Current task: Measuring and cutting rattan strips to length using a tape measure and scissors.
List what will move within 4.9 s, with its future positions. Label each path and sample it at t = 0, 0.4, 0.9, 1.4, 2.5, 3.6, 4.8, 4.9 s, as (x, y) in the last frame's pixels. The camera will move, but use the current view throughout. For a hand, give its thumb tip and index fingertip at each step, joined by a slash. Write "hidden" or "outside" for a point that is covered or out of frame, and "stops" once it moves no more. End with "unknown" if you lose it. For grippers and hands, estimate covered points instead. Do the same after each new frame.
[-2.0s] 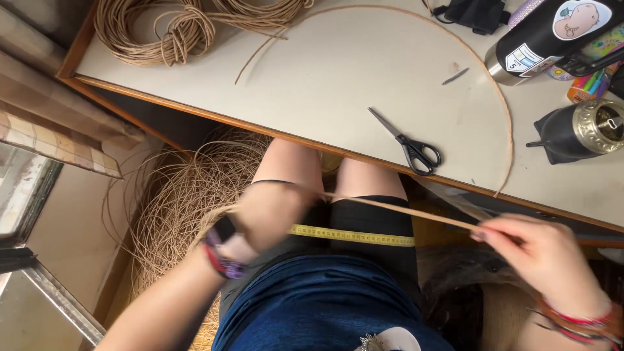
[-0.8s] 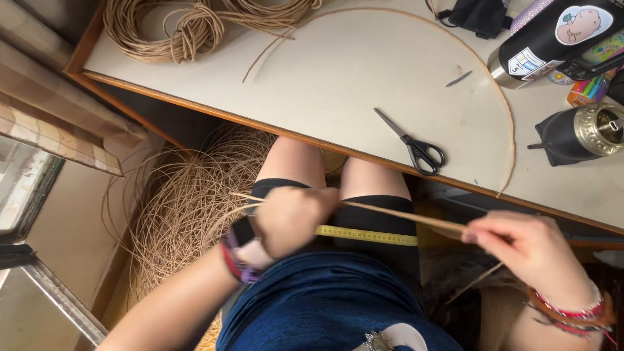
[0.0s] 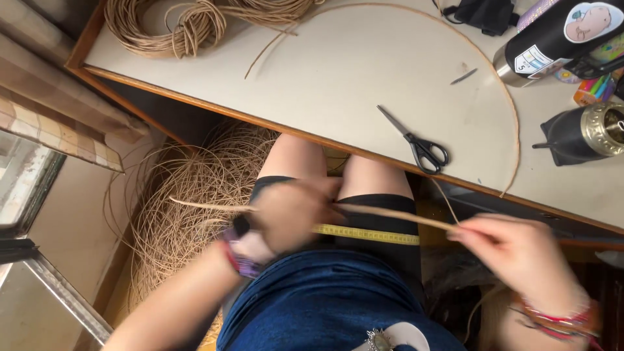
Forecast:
black-handled scissors: (414, 140) (414, 140) (414, 140) (414, 140) (414, 140) (412, 147) (389, 220) (388, 216)
bunch of long rattan strips: (351, 209) (343, 201) (346, 194) (359, 196) (353, 200) (337, 196) (365, 223) (366, 219)
left hand: (339, 218)/(333, 196) (316, 205)/(317, 207) (318, 164)/(315, 167) (308, 203)/(292, 216) (321, 199)/(306, 213) (343, 200)/(335, 209) (362, 228)/(379, 237) (364, 226)/(377, 237)
right hand: (459, 237)/(452, 234) (467, 241)/(459, 238) (466, 237)/(458, 237) (459, 230)/(451, 229) (456, 230)/(447, 229) (421, 178)/(426, 147) (388, 250)/(373, 253) (383, 244)/(368, 246)

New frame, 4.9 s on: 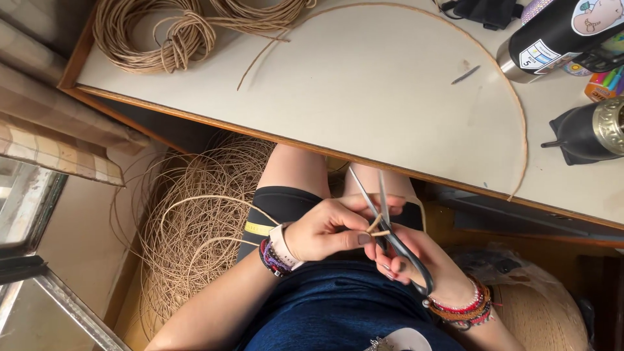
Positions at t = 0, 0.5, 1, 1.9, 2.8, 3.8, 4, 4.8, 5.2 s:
black-handled scissors: (389, 232) (421, 147) (415, 144) stops
bunch of long rattan strips: (367, 233) (360, 207) (380, 172) (348, 187) (386, 244) (349, 183) (389, 241) (362, 197) (381, 237)
left hand: (365, 241)/(379, 251) (365, 216)/(374, 227) (382, 171)/(398, 166) (271, 132)/(254, 109) (394, 249)/(375, 219) (278, 181)/(289, 183) (396, 248)/(393, 211) (333, 197)/(320, 213) (388, 245)/(376, 208)
right hand: (385, 259)/(371, 258) (434, 165)/(435, 151) (405, 191)/(387, 188) (445, 229)/(432, 238) (416, 243)/(421, 248) (493, 239)/(487, 240) (415, 241)/(418, 243) (480, 235)/(468, 229) (416, 241)/(420, 242)

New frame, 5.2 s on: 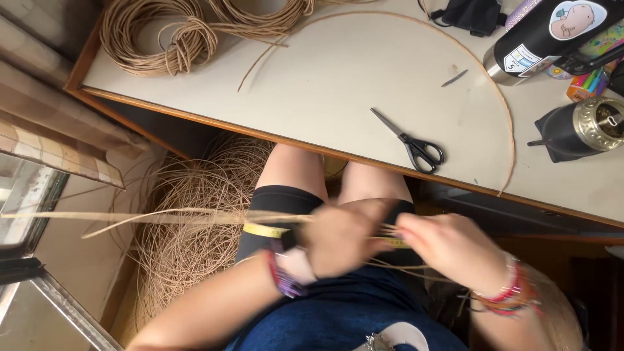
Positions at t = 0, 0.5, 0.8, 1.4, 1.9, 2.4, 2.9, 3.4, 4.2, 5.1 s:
black-handled scissors: (409, 141) (409, 141) (409, 141) (409, 141) (409, 141) (409, 141) (409, 141) (409, 141) (409, 141) (420, 228)
bunch of long rattan strips: (375, 231) (340, 182) (364, 195) (359, 194) (375, 215) (383, 233) (381, 225) (368, 217) (374, 225) (309, 172)
left hand: (383, 238)/(370, 203) (290, 179)/(294, 174) (340, 183)/(325, 210) (341, 181)/(345, 177) (359, 210)/(347, 228) (393, 238)/(376, 222) (381, 234)/(373, 203) (363, 215)/(344, 188) (385, 244)/(385, 197) (309, 178)/(313, 194)
right hand: (410, 235)/(413, 236) (447, 221)/(446, 224) (441, 211)/(434, 211) (457, 228)/(464, 234) (438, 231)/(434, 225) (404, 234)/(408, 236) (411, 231)/(415, 232) (404, 226)/(408, 226) (398, 226)/(401, 228) (415, 216)/(398, 212)

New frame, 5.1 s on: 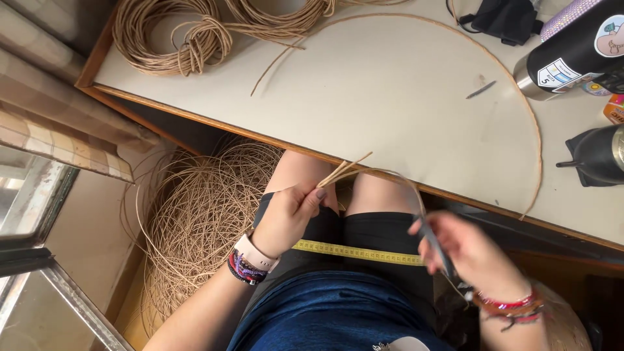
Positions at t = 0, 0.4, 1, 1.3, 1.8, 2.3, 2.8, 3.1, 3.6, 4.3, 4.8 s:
black-handled scissors: (439, 252) (407, 239) (445, 155) (437, 141) stops
bunch of long rattan strips: (324, 184) (361, 238) (356, 207) (355, 200) (361, 206) (367, 210) (356, 197) (368, 188) (371, 179) (383, 247) (356, 199)
left hand: (323, 191)/(326, 207) (357, 246)/(357, 259) (357, 213)/(354, 234) (356, 204)/(352, 229) (361, 213)/(364, 231) (366, 215)/(370, 236) (361, 199)/(372, 217) (368, 186)/(386, 189) (367, 159)/(377, 179) (421, 272)/(423, 230) (303, 181)/(292, 193)
right hand: (432, 235)/(414, 229) (405, 258)/(381, 244) (445, 178)/(456, 161) (398, 194)/(394, 183) (414, 191)/(405, 169) (400, 195)/(390, 182) (400, 199)/(394, 180) (373, 201)/(382, 173) (385, 211)/(377, 230) (416, 250)/(426, 263) (478, 256)/(483, 260)

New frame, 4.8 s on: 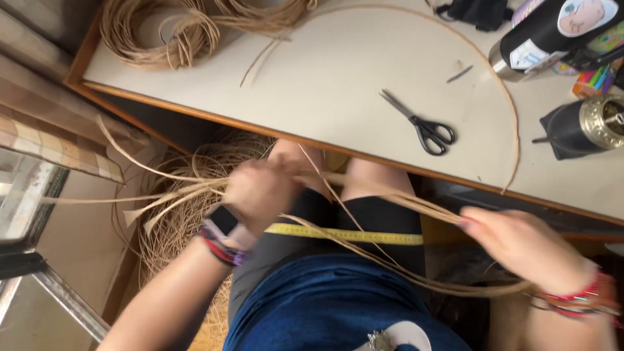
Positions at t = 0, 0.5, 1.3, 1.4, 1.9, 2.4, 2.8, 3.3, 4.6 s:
bunch of long rattan strips: (346, 183) (343, 173) (354, 202) (372, 225) (345, 170) (344, 181) (376, 216) (377, 224) (385, 224)
left hand: (294, 167)/(285, 179) (277, 171)/(276, 175) (341, 220)/(341, 182) (380, 238)/(379, 199) (286, 179)/(282, 168) (281, 181)/(273, 184) (369, 196)/(358, 202) (383, 238)/(378, 200) (380, 228)/(359, 226)
right hand: (463, 231)/(468, 235) (496, 223)/(512, 235) (435, 232)/(444, 237) (412, 233)/(420, 237) (490, 226)/(493, 229) (500, 220)/(516, 232) (430, 229)/(441, 234) (411, 230)/(411, 234) (416, 232)/(426, 235)

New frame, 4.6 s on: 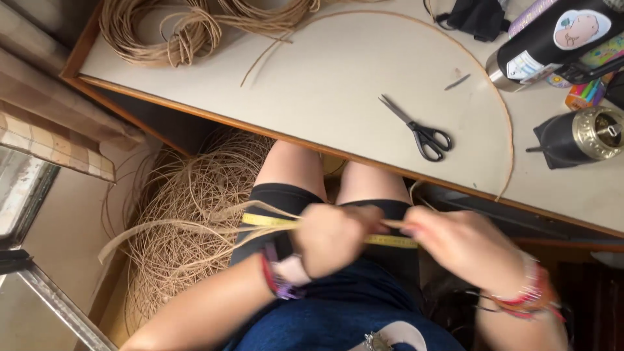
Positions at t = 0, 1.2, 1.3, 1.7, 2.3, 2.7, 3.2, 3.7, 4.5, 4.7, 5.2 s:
black-handled scissors: (416, 129) (416, 129) (416, 129) (416, 129) (418, 124) (406, 148) (366, 204) (397, 200) (423, 123) (426, 119) (426, 119)
bunch of long rattan strips: (385, 223) (357, 213) (349, 212) (386, 227) (333, 192) (307, 178) (321, 195) (355, 204) (350, 183) (348, 156) (376, 157)
left hand: (381, 228)/(359, 225) (317, 219)/(345, 206) (296, 215)/(324, 202) (384, 237)/(387, 204) (336, 193)/(333, 208) (307, 183)/(306, 198) (321, 199)/(319, 214) (353, 212)/(351, 230) (352, 186)/(347, 210) (348, 155)/(352, 178) (377, 159)/(394, 161)
right hand: (415, 232)/(425, 235) (433, 235)/(436, 242) (445, 239)/(448, 249) (398, 220)/(385, 215) (435, 152)/(429, 126) (417, 173)/(415, 151) (360, 230)/(351, 219) (409, 231)/(381, 232) (428, 148)/(426, 134) (388, 190)/(384, 193) (380, 188)/(375, 198)

